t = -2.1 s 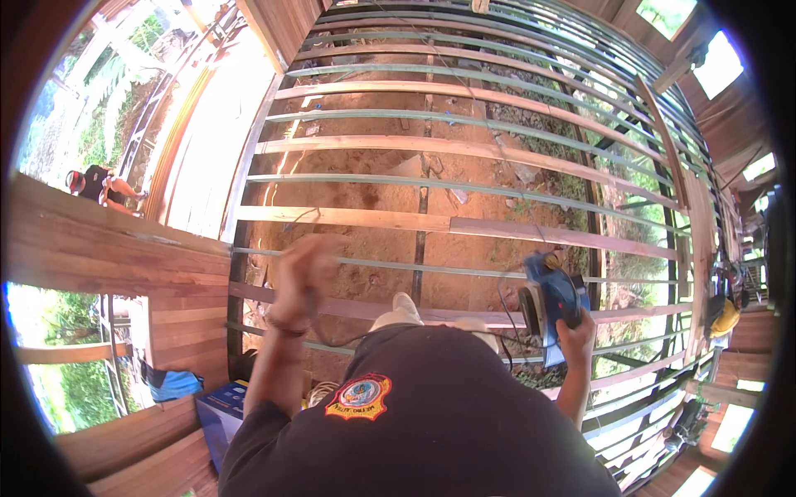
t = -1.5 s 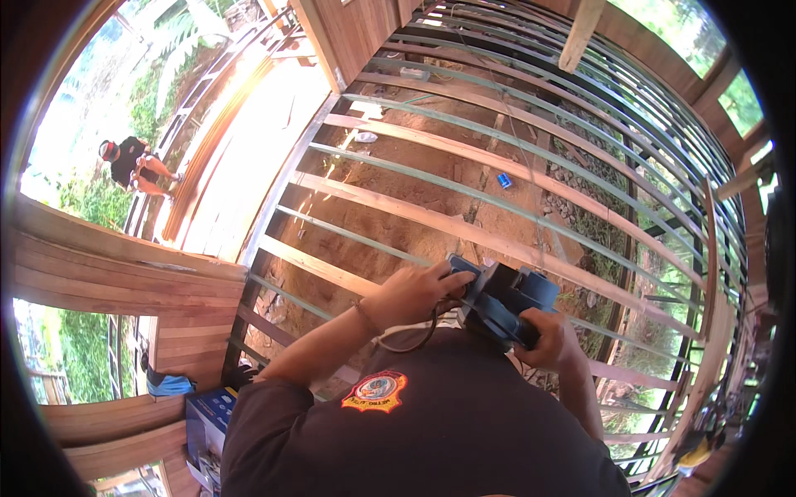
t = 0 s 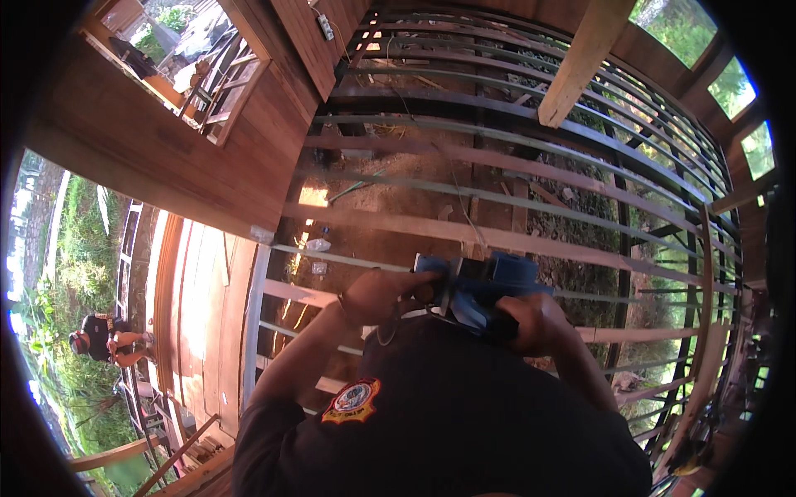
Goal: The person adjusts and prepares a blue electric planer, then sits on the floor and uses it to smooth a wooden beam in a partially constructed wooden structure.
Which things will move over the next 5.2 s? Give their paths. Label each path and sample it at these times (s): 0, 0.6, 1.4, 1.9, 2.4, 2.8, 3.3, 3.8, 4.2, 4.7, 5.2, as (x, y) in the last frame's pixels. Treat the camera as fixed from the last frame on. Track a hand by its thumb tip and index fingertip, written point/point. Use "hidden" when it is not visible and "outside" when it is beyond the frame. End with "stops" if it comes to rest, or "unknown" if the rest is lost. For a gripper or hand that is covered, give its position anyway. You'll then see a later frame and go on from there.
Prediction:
blue electric planer: (479, 292) (452, 100) (450, 8) outside outside outside outside outside outside outside outside
black power cord with plug: (388, 333) (405, 131) (415, 18) outside outside outside outside outside outside outside outside
left hand: (418, 307)/(435, 271) (415, 105)/(420, 85) (429, 15)/(430, 7) outside outside outside outside outside outside outside outside
right hand: (494, 335)/(501, 316) (463, 126)/(467, 114) (463, 14)/(466, 11) outside outside outside outside outside outside outside outside

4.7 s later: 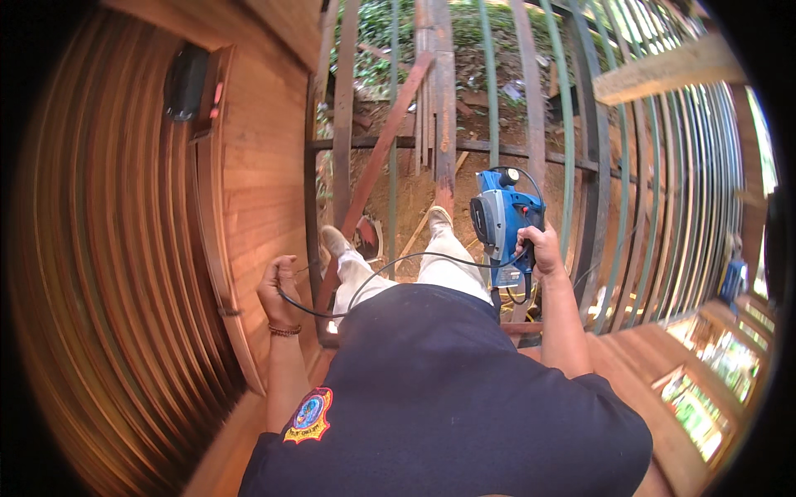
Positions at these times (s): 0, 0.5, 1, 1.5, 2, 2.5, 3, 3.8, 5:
blue electric planer: (505, 224) (498, 276) (546, 318) (558, 295) (623, 258) (651, 295) (646, 298) (656, 291) (648, 298)
black power cord with plug: (326, 313) (281, 273) (378, 261) (496, 259) (538, 229) (619, 306) (617, 313) (602, 317) (600, 313)
left hand: (282, 258)/(293, 258) (257, 215)/(265, 218) (358, 200)/(356, 203) (526, 217)/(520, 219) (538, 205)/(536, 220) (656, 291)/(646, 265) (652, 309)/(645, 259) (643, 299)/(636, 238) (632, 304)/(629, 243)
right hand: (520, 230)/(522, 218) (510, 287)/(510, 289) (538, 328)/(543, 320) (533, 347)/(551, 326) (615, 319)/(616, 294) (644, 330)/(648, 300) (647, 297)/(636, 263) (682, 312)/(688, 290) (674, 320)/(676, 305)

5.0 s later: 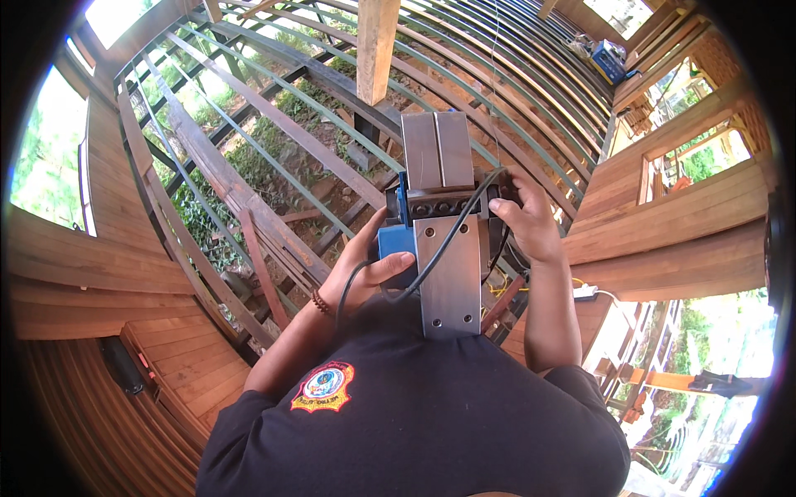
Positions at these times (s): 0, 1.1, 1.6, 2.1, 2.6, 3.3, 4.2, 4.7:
blue electric planer: (442, 224) (441, 227) (437, 225) (420, 228) (402, 222) (415, 229) (425, 251) (427, 276)
black power cord with plug: (413, 286) (413, 279) (413, 267) (374, 229) (349, 216) (373, 220) (408, 286) (385, 315)
left hand: (411, 256)/(389, 211) (414, 257)/(391, 213) (410, 252)/(389, 214) (388, 229)/(398, 227) (354, 212)/(377, 229) (381, 233)/(400, 237) (421, 279)/(411, 260) (404, 310)/(399, 294)
right hand: (491, 198)/(485, 184) (495, 198)/(488, 188) (488, 193)/(481, 185) (448, 173)/(444, 177) (428, 176)/(421, 189) (434, 179)/(430, 185) (457, 203)/(439, 216) (447, 267)/(437, 269)

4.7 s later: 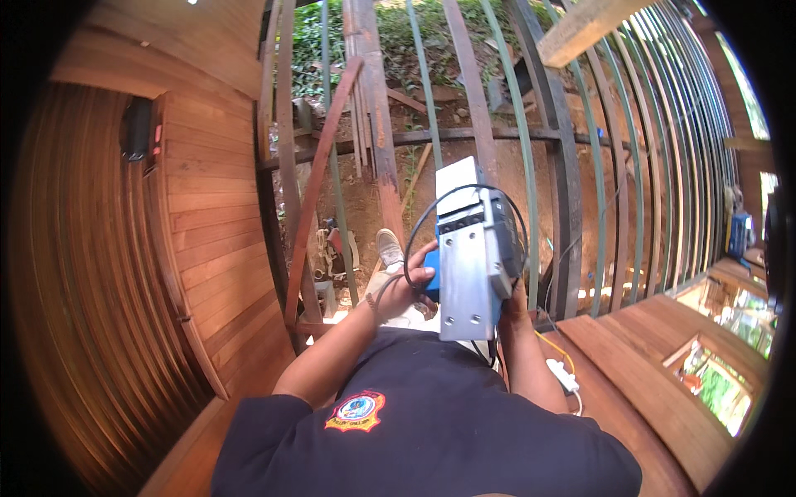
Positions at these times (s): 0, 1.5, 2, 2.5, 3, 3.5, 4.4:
blue electric planer: (473, 248) (496, 190) stops
black power cord with plug: (408, 255) (427, 218) (420, 198) (416, 200) (383, 183) (427, 184) (479, 225)
yellow extension cord: (553, 345) (553, 345) (553, 345) (553, 345) (511, 261) (491, 231) (493, 234)
left hand: (430, 268)/(438, 246) (443, 204)/(449, 201) (420, 172)/(430, 186) (349, 135)/(361, 132) (361, 145)/(366, 144) (427, 191)/(427, 193) (475, 230)/(479, 233)
right hand: (499, 261)/(489, 254) (438, 183)/(425, 179) (420, 230)/(419, 232) (450, 247)/(444, 249) (506, 276)/(506, 279) (482, 247)/(480, 244) (510, 236)/(512, 239)

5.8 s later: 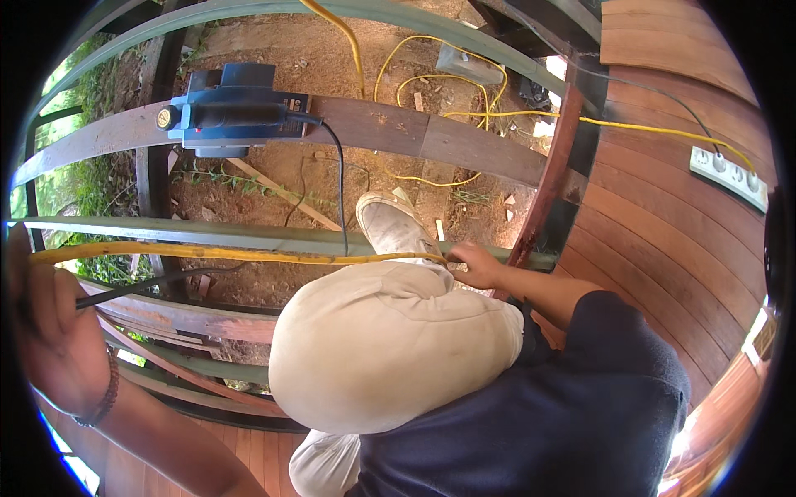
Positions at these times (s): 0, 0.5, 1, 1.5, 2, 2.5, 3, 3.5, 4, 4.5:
black power cord with plug: (112, 294) (209, 191) (328, 149) (376, 141) (375, 156) (309, 179) (281, 224) (233, 246) (269, 224) (241, 249)
yellow extension cord: (267, 256) (322, 255) (245, 26) (283, 84) (279, 95) (305, 50) (226, 237) (277, 161) (269, 165) (243, 186)
white two-outlet socket: hidden hidden hidden hidden hidden (347, 175) (312, 217) (291, 201) (269, 213) (275, 226)
right hand: (452, 269)/(447, 255) (486, 238)/(493, 248) (457, 76)/(447, 124) (413, 111)/(405, 123) (443, 151)/(449, 163) (303, 1)/(276, 31) (284, 177)/(236, 100) (327, 194)/(291, 170) (309, 193)/(267, 184) (311, 221)/(275, 190)

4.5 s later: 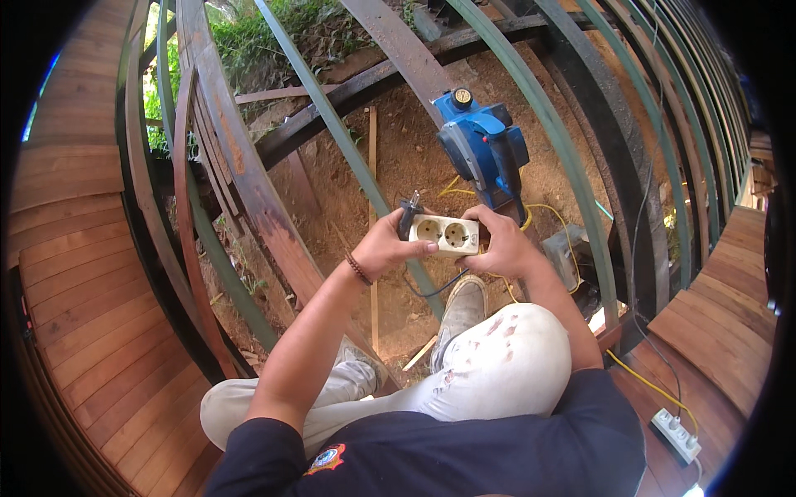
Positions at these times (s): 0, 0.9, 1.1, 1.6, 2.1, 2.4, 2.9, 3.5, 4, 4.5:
black power cord with plug: (408, 217) (413, 227) (413, 230) (402, 204) (430, 231) (437, 234) (436, 239) (427, 261) (489, 281) (490, 292)
yellow extension cord: (527, 217) (508, 237) (512, 235) (527, 226) (524, 222) (524, 223) (521, 223) (517, 228) (530, 253) (528, 257)
white two-outlet socket: (444, 235) (448, 243) (448, 242) (443, 230) (436, 224) (436, 230) (444, 240) (435, 261) (484, 279) (480, 290)
left hand: (437, 247)/(432, 217) (444, 256)/(428, 229) (445, 256)/(429, 230) (413, 222)/(393, 194) (418, 244)/(417, 231) (419, 244)/(424, 234) (420, 251)/(423, 244) (411, 268)/(412, 262) (467, 298)/(463, 293) (467, 317)/(465, 313)
right hand: (462, 258)/(467, 219) (473, 148)/(480, 141) (476, 150)/(489, 132) (458, 261)/(462, 216) (450, 248)/(453, 215) (449, 254)/(453, 224) (444, 261)/(449, 231) (433, 280)/(442, 255) (499, 159)/(517, 143) (476, 114)/(491, 101)

